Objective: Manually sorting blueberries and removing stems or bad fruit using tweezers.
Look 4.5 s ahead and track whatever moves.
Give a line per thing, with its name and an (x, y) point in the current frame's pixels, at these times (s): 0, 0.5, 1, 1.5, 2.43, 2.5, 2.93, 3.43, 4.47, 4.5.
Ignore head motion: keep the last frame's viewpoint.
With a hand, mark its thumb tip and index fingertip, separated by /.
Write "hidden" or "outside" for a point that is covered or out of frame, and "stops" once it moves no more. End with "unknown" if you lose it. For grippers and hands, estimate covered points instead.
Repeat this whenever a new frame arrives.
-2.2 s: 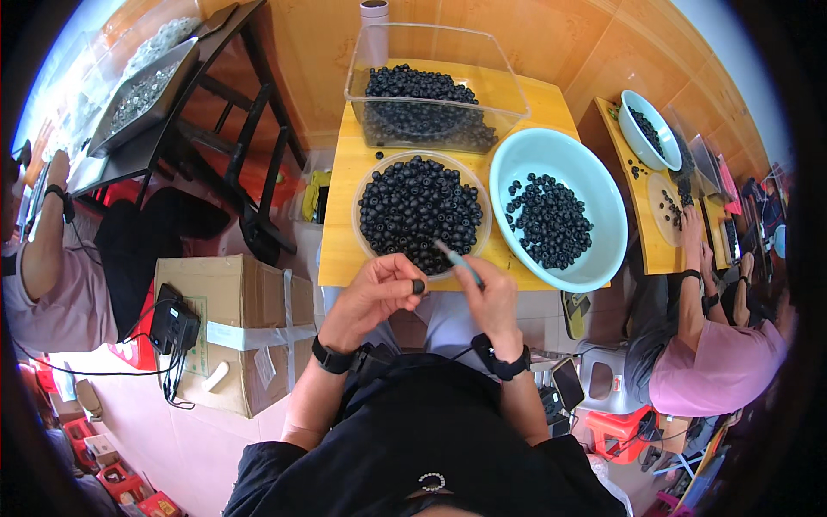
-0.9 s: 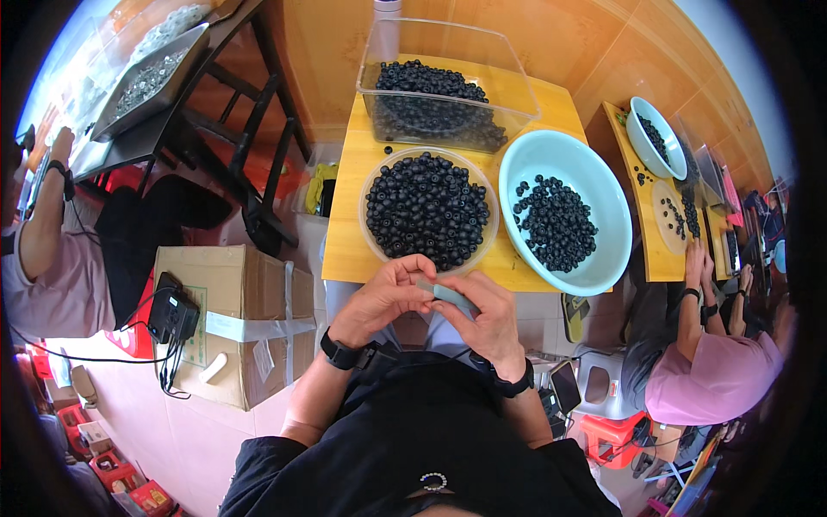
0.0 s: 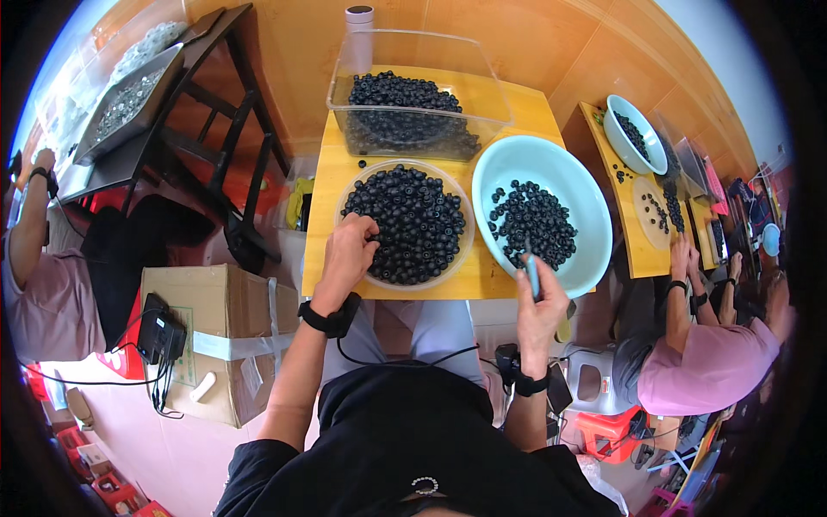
small light-blue bladed tool: (532, 271) (495, 281) (467, 292) (430, 298) (453, 271) (453, 272) (434, 295) (443, 297) (477, 292) (476, 292)
dark round berry: hidden hidden (395, 267) (407, 283) (401, 303) (401, 294) (415, 300) (429, 301) hidden hidden
left hand: (373, 245)/(373, 232) (380, 245)/(375, 231) (393, 272)/(389, 256) (396, 284)/(403, 270) (389, 296)/(395, 288) (389, 297)/(395, 288) (404, 298)/(404, 283) (414, 296)/(414, 284) (398, 256)/(398, 246) (398, 255)/(397, 245)
right hand: (522, 273)/(532, 257) (487, 283)/(492, 270) (459, 294)/(462, 282) (428, 308)/(430, 289) (449, 277)/(452, 266) (452, 278)/(455, 267) (410, 312)/(412, 293) (427, 311)/(430, 291) (471, 292)/(473, 282) (470, 292)/(471, 282)

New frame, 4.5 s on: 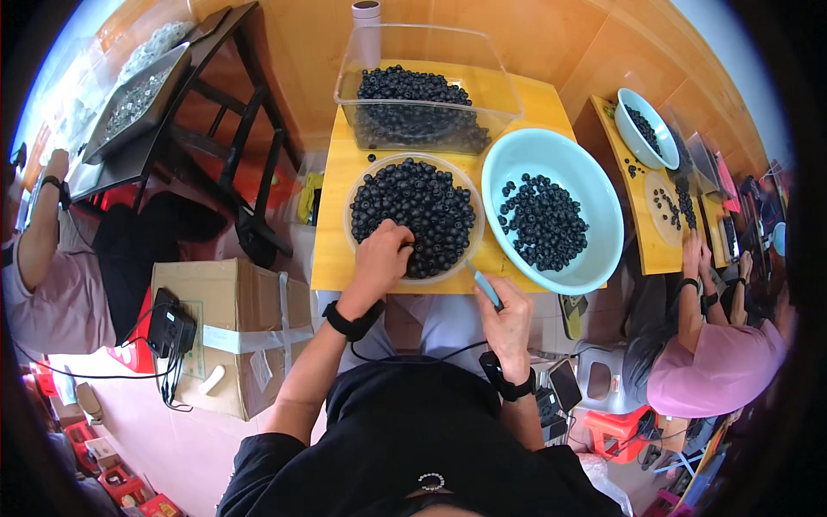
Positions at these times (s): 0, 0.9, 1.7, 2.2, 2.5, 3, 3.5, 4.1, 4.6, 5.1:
small light-blue bladed tool: (486, 287) (461, 279) (465, 273) (448, 283) (449, 280) (470, 258) (439, 278) (475, 270) (388, 335) (379, 385)
dark round berry: hidden (434, 275) (422, 267) (426, 266) (427, 264) (418, 295) hidden hidden hidden hidden
left hand: (408, 249)/(407, 239) (425, 266)/(436, 258) (413, 269)/(419, 255) (414, 267)/(422, 254) (417, 265)/(422, 255) (407, 290)/(411, 277) (417, 276)/(420, 259) (379, 240)/(385, 237) (306, 173)/(323, 178) (358, 234)/(357, 230)
right hand: (480, 287)/(481, 277) (448, 280)/(454, 259) (455, 283)/(458, 263) (443, 294)/(448, 273) (444, 292)/(449, 271) (466, 264)/(471, 256) (429, 293)/(429, 272) (459, 276)/(459, 265) (364, 357)/(366, 309) (365, 397)/(367, 358)

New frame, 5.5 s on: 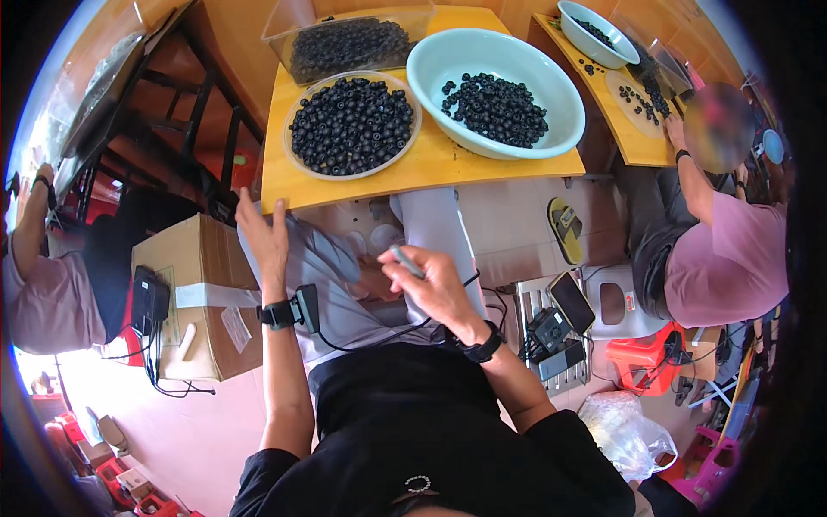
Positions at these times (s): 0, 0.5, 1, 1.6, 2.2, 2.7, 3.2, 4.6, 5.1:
small light-blue bladed tool: (406, 261) (490, 239) (499, 250) (502, 254) (504, 260) (494, 263) (486, 261) (437, 182) (400, 164)
left hand: (277, 201)/(244, 187) (299, 204)/(267, 183) (305, 208)/(273, 182) (312, 228)/(274, 196) (318, 235)/(275, 196) (313, 240)/(277, 201) (317, 170)/(316, 161) (348, 152)/(358, 142) (346, 161)/(356, 146)
right hand: (385, 269)/(382, 258) (462, 244)/(456, 242) (470, 255)/(463, 255) (475, 261)/(468, 261) (479, 267)/(471, 265) (471, 267)/(464, 262) (464, 266)/(459, 268) (437, 191)/(429, 184) (401, 171)/(398, 158)

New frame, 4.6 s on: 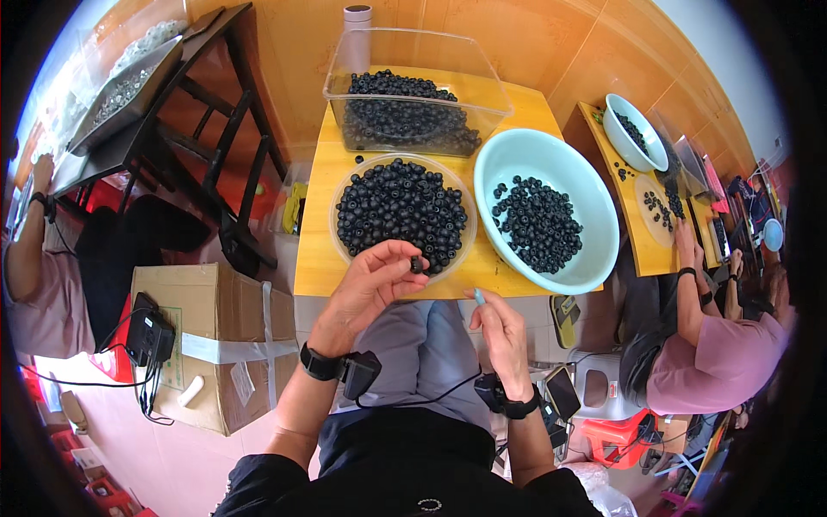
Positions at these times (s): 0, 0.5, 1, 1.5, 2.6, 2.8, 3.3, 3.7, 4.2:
small light-blue bladed tool: (479, 297) (453, 282) (439, 288) (434, 284) (439, 303) (525, 260) (532, 281) (513, 288) (499, 292)
left hand: (404, 260)/(414, 248) (400, 267)/(412, 251) (405, 271)/(414, 260) (403, 272)/(411, 262) (414, 296)/(417, 280) (391, 270)/(391, 258) (402, 277)/(405, 263) (404, 277)/(403, 267) (412, 287)/(420, 274)
right hand: (479, 308)/(470, 295) (454, 290)/(451, 273) (442, 299)/(441, 278) (440, 297)/(440, 276) (431, 312)/(428, 288) (512, 268)/(518, 248) (521, 281)/(525, 267) (504, 289)/(507, 275) (493, 294)/(495, 282)

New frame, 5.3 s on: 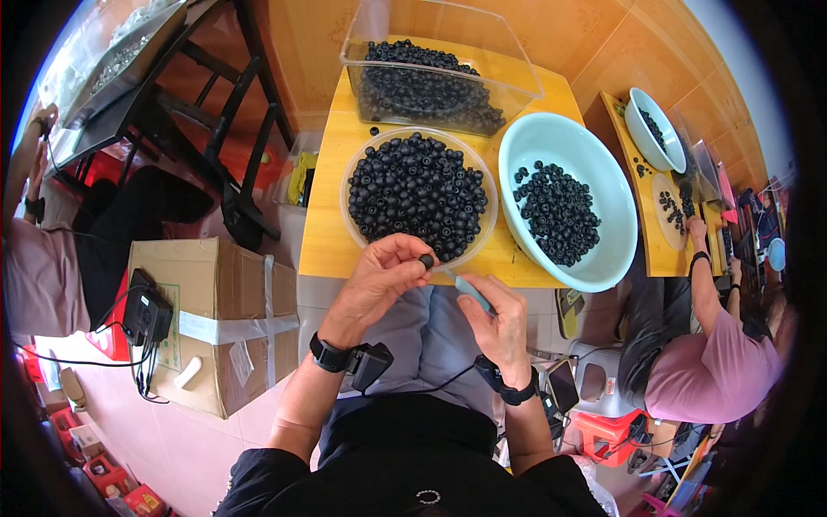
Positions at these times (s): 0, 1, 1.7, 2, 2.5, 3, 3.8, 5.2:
small light-blue bladed tool: (470, 292) (448, 277) (465, 273) (462, 292) (571, 267) (524, 300) (457, 294) (467, 279)
dark round berry: (426, 261) (428, 263) (427, 278) (444, 292) hidden hidden hidden hidden
left hand: (419, 268)/(424, 247) (416, 264)/(417, 255) (418, 274)/(414, 264) (431, 283)/(431, 269) (363, 199)/(358, 184) (367, 204)/(359, 190) (422, 271)/(430, 255) (421, 277)/(416, 260)
right hand: (458, 297)/(462, 280) (447, 288)/(452, 266) (449, 283)/(457, 257) (446, 304)/(448, 282) (559, 269)/(573, 246) (514, 301)/(520, 287) (455, 305)/(462, 285) (449, 287)/(452, 264)

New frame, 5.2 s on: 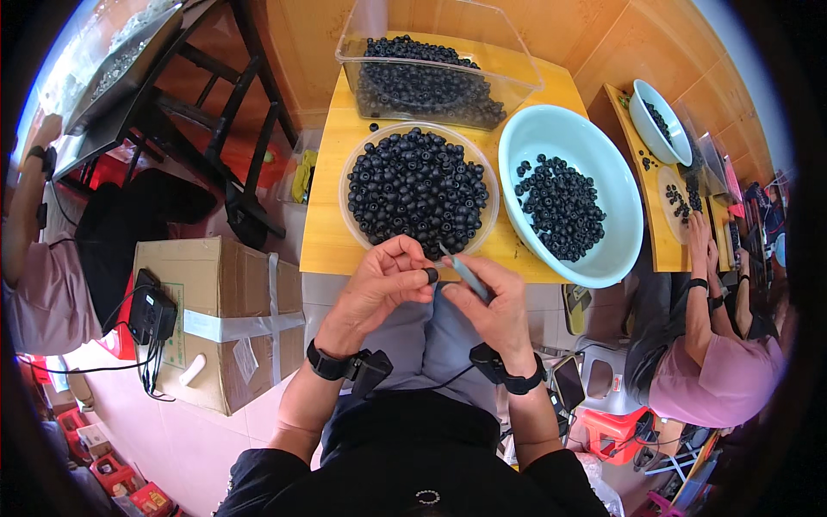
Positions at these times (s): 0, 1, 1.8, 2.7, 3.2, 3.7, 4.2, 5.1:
small light-blue bladed tool: (468, 275) (561, 266) (488, 287) (455, 286) (481, 264) (461, 289) (476, 299) (535, 285)
dark round berry: hidden hidden (433, 258) (434, 268) (432, 288) (441, 297) (455, 300) hidden
left hand: (421, 274)/(416, 256) (408, 205)/(410, 189) (418, 248)/(433, 240) (419, 267)/(429, 255) (419, 286)/(426, 273) (430, 296)/(434, 272) (441, 301)/(443, 287) (401, 244)/(409, 233)
right hand: (449, 283)/(453, 261) (551, 267)/(559, 249) (481, 289)/(486, 269) (454, 300)/(461, 276) (479, 271)/(482, 255) (437, 306)/(436, 284) (447, 312)/(450, 291) (525, 284)/(531, 269)

